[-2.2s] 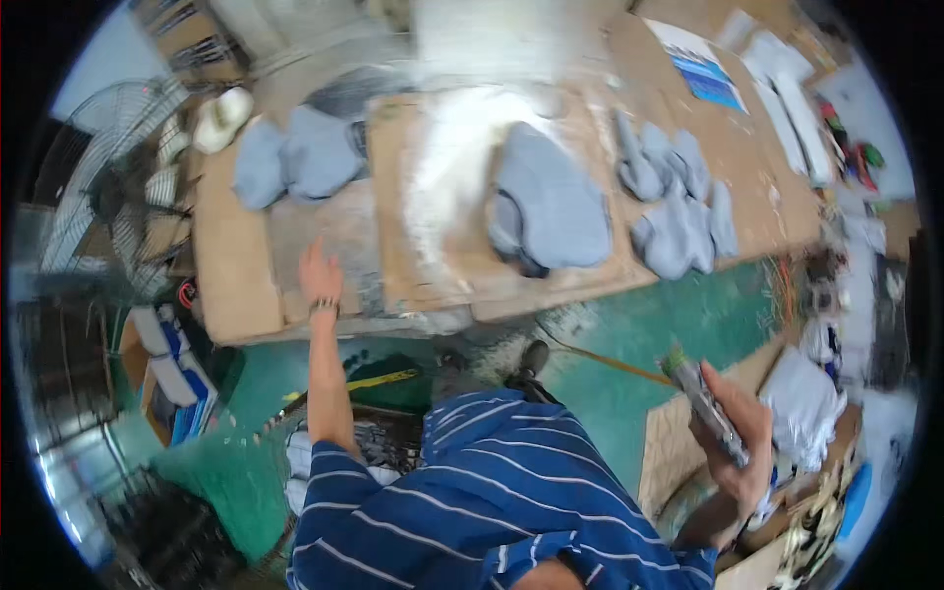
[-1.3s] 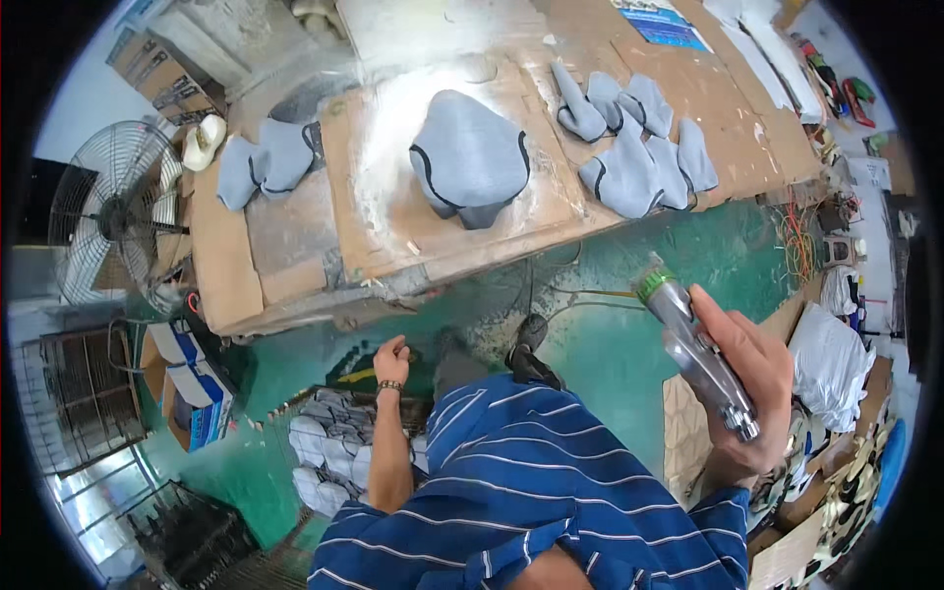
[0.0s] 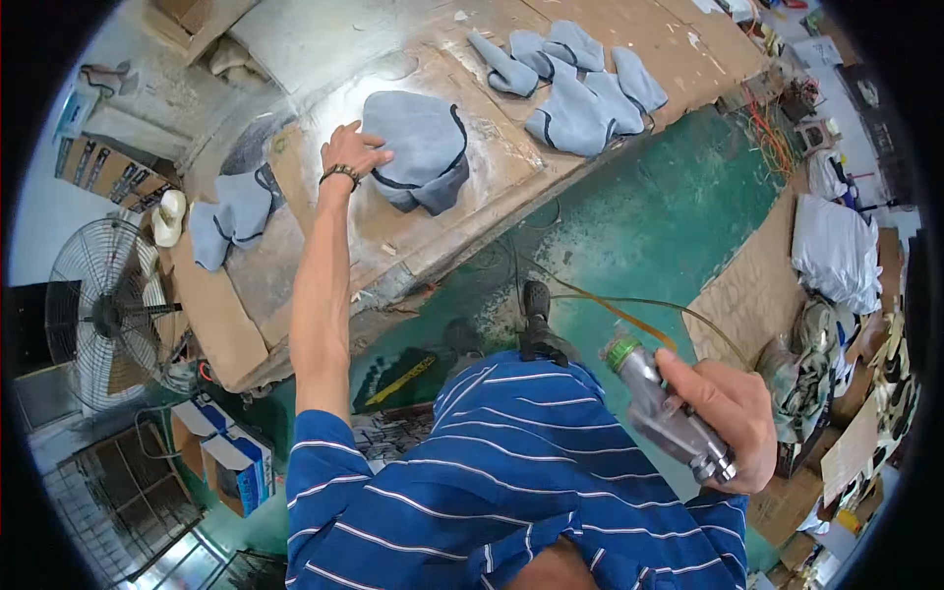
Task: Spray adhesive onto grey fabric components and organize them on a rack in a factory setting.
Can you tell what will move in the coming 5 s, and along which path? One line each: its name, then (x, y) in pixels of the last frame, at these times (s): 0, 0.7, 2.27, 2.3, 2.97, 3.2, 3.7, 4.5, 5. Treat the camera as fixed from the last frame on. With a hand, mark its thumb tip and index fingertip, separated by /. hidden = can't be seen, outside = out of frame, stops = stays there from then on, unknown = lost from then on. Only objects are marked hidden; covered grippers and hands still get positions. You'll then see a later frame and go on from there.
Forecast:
metal spray gun with green collar: (668, 413) (710, 212) (735, 303) (734, 303) (677, 281) (662, 289) (651, 235) (502, 476) (660, 455)
grey fabric piece with black trim: (415, 139) (415, 139) (415, 139) (415, 139) (278, 107) (279, 173) stops
left hand: (388, 156)/(380, 142) (361, 266)/(354, 254) (386, 163)/(377, 155) (385, 158)/(376, 151) (252, 140)/(242, 128) (293, 219)/(271, 205) (407, 354)/(399, 345) (403, 328)/(398, 318) (425, 365)/(423, 359)
right hand: (660, 432)/(668, 348) (712, 250)/(693, 167) (734, 307)/(718, 231) (730, 319)/(710, 245) (680, 308)/(662, 228) (671, 319)/(638, 229) (657, 271)/(622, 165) (516, 482)/(473, 415) (652, 467)/(660, 406)

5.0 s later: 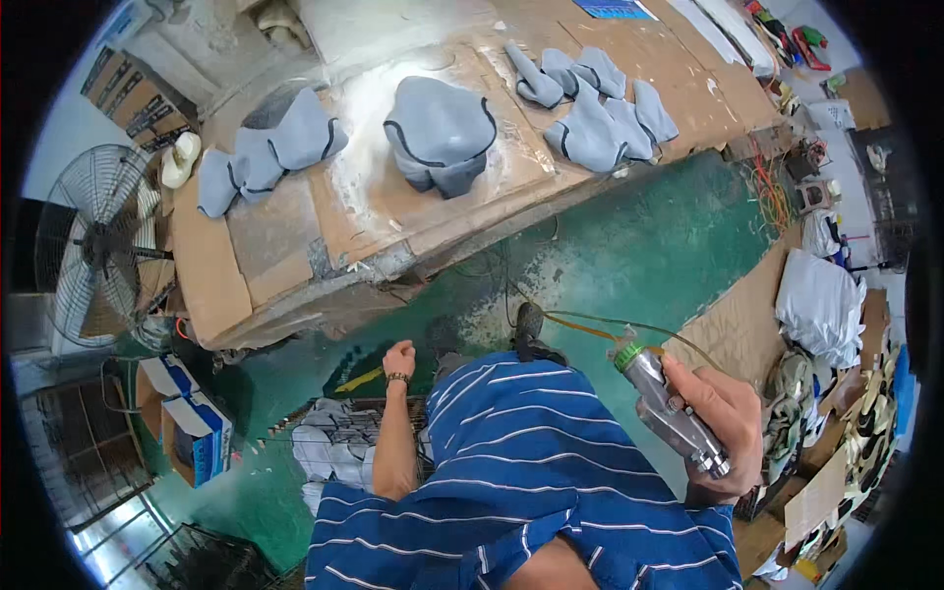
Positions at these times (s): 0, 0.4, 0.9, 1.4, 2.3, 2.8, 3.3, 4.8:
metal spray gun with green collar: (671, 409) (745, 327) (743, 234) (744, 235) (765, 263) (749, 274) (646, 283) (659, 292)
grey fabric piece with black trim: (441, 122) (441, 122) (441, 122) (441, 122) (441, 122) (383, 102) (280, 173) (295, 229)
left hand: (410, 347)/(409, 342) (418, 371)/(414, 366) (411, 377)/(408, 371) (417, 376)/(413, 370) (419, 162)/(410, 138) (387, 94)/(380, 86) (250, 207)/(242, 193) (401, 354)/(397, 348)
right hand: (659, 428)/(674, 353) (748, 350)/(747, 281) (749, 266)/(733, 193) (732, 252)/(732, 183) (758, 278)/(756, 216) (747, 297)/(743, 231) (645, 314)/(634, 237) (660, 309)/(645, 209)

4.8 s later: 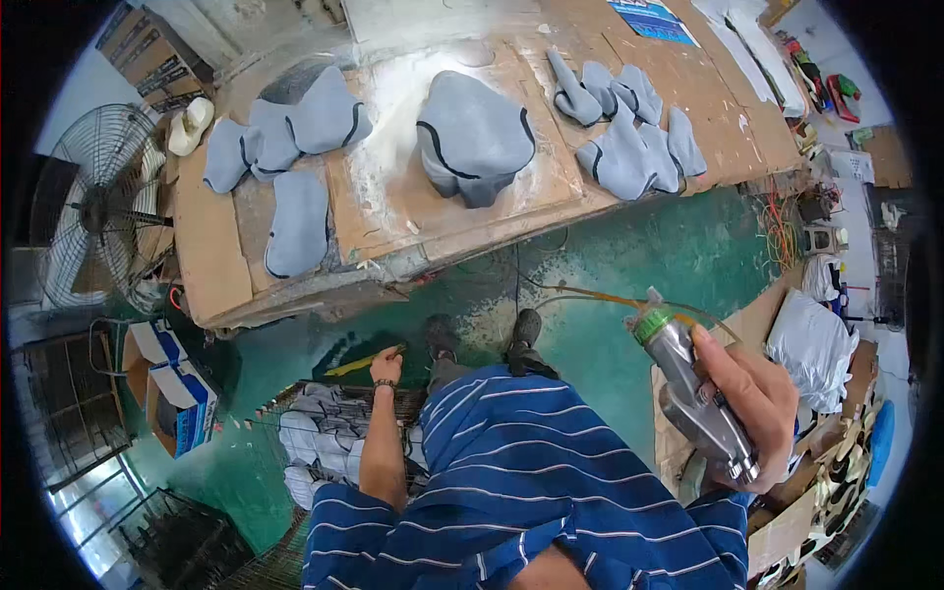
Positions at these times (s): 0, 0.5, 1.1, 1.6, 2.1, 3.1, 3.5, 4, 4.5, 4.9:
metal spray gun with green collar: (695, 395) (618, 483) (704, 384) (755, 292) (749, 210) (775, 313) (768, 314) (694, 323) (629, 320) (709, 308)
grey fabric piece with black trim: (475, 125) (475, 125) (475, 125) (475, 125) (475, 125) (475, 125) (487, 116) (286, 103) (248, 238) (248, 238)
left hand: (400, 353)/(395, 347) (399, 361)/(397, 355) (419, 362)/(414, 355) (419, 372)/(414, 365) (433, 367)/(431, 364) (447, 155)/(439, 129) (458, 140)/(453, 130) (224, 110)/(215, 101) (249, 268)/(238, 256) (238, 306)/(238, 297)
right hand: (688, 402)/(706, 320) (620, 483)/(632, 428) (693, 399)/(709, 354) (746, 310)/(755, 259) (742, 233)/(741, 175) (761, 335)/(770, 279) (760, 335)/(763, 275) (686, 346)/(684, 277) (620, 347)/(617, 269) (695, 336)/(708, 248)

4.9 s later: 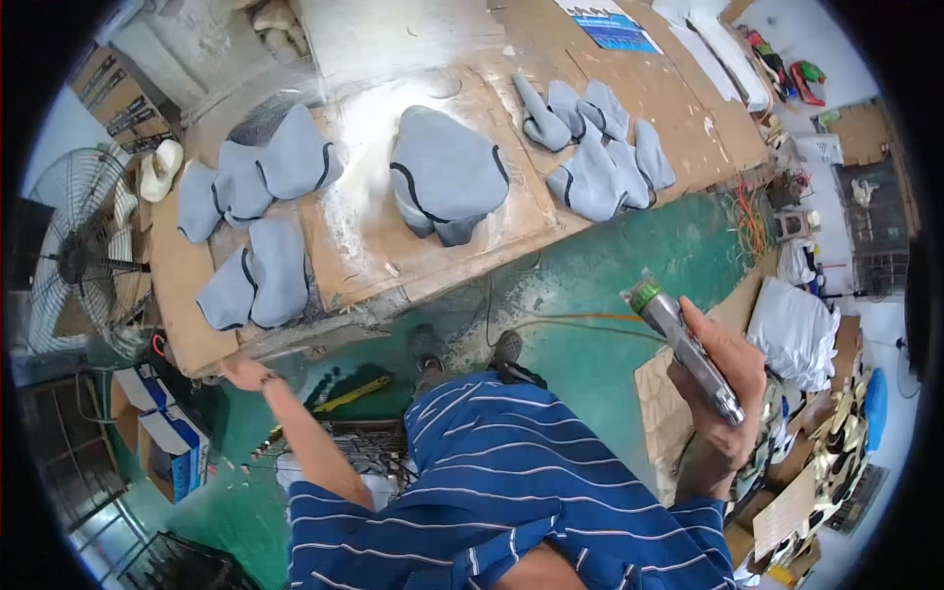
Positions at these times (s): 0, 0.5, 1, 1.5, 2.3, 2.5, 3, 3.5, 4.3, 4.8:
metal spray gun with green collar: (687, 354) (726, 388) (753, 342) (718, 425) (559, 524) (542, 511) (553, 480) (545, 549) (696, 461) (727, 391)
left hand: (222, 359)/(221, 350) (363, 401)/(362, 394) (388, 403)/(384, 398) (376, 381)/(372, 373) (374, 403)/(376, 402) (378, 407)/(382, 406) (378, 379)/(379, 375) (387, 388)/(387, 385) (422, 198)/(409, 179) (408, 201)/(393, 182)
right hand: (675, 379)/(686, 300) (714, 401)/(724, 342) (753, 352)/(746, 306) (711, 440)/(724, 387) (556, 526)/(561, 473) (546, 511)/(536, 455) (551, 481)/(557, 408) (540, 544)/(560, 499) (687, 470)/(706, 418) (719, 415)/(731, 357)

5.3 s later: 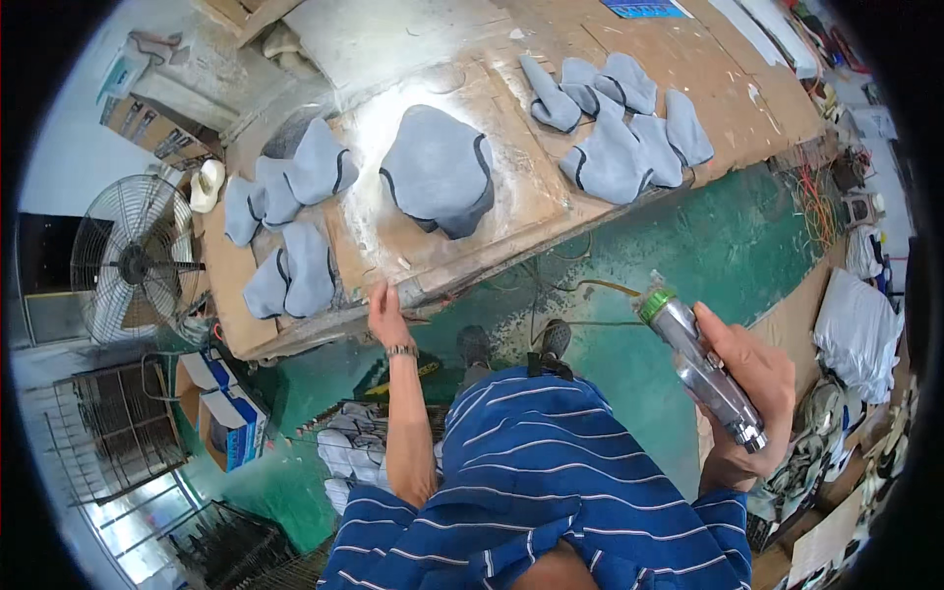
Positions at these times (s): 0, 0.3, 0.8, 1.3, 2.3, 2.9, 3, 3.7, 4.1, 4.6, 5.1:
metal spray gun with green collar: (704, 370) (698, 385) (701, 443) (707, 437) (501, 372) (365, 214) (364, 217) (366, 229) (366, 229) hidden hidden
grey fabric piece with black trim: (307, 268) (307, 268) (307, 268) (307, 268) (307, 268) (307, 268) (307, 268) (307, 268) (297, 260) (239, 337) (250, 513)
grey fabric piece with black trim: (435, 164) (435, 164) (435, 164) (431, 163) (259, 285) (281, 409) (282, 411) (336, 455) (334, 484) (352, 498) (361, 526)
left hand: (390, 290)/(382, 281) (397, 321)/(390, 314) (399, 283)/(391, 272) (402, 203)/(396, 189) (222, 312)/(211, 303) (271, 446)/(262, 441) (275, 449)/(266, 444) (341, 490)/(335, 491) (349, 510)/(345, 511) (364, 511)/(364, 513) (380, 537)/(380, 541)
right hand: (693, 396)/(709, 300) (682, 417)/(709, 319) (689, 441)/(710, 378) (693, 460)/(716, 395) (499, 398)/(486, 339) (368, 226)/(356, 196) (366, 227)/(353, 200) (331, 286)/(332, 299) (310, 252)/(312, 263) (225, 297)/(232, 297) (237, 488)/(241, 483)

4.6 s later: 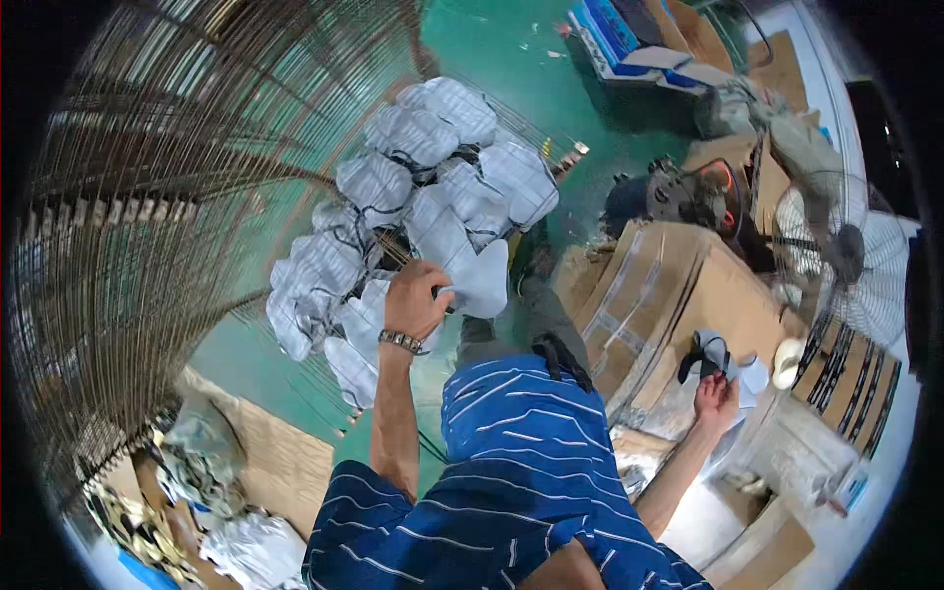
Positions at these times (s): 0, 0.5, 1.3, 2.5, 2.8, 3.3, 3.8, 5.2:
grey fabric piece with black trim: (712, 355) (602, 111) (422, 106) (423, 117) (423, 117) (423, 117) (423, 117) hidden
grey fabric piece with black trim: hidden hidden hidden (698, 331) (670, 231) (447, 67) (445, 82) hidden
grey fabric piece with black trim: (476, 280) (425, 236) (374, 159) (380, 163) (380, 163) (380, 163) (380, 163) hidden
left hand: (450, 295)/(445, 284) (396, 272)/(388, 261) (374, 193)/(368, 180) (460, 206)/(458, 198) (492, 216)/(493, 208) (430, 289)/(426, 284) (449, 288)/(447, 286) (683, 312)/(683, 306)
right hand: (736, 379)/(729, 378) (649, 140)/(644, 148) (444, 119)/(452, 127) (695, 354)/(702, 350) (709, 256)/(713, 245) (485, 62)/(476, 57) (528, 162)/(523, 145) (674, 433)/(668, 428)

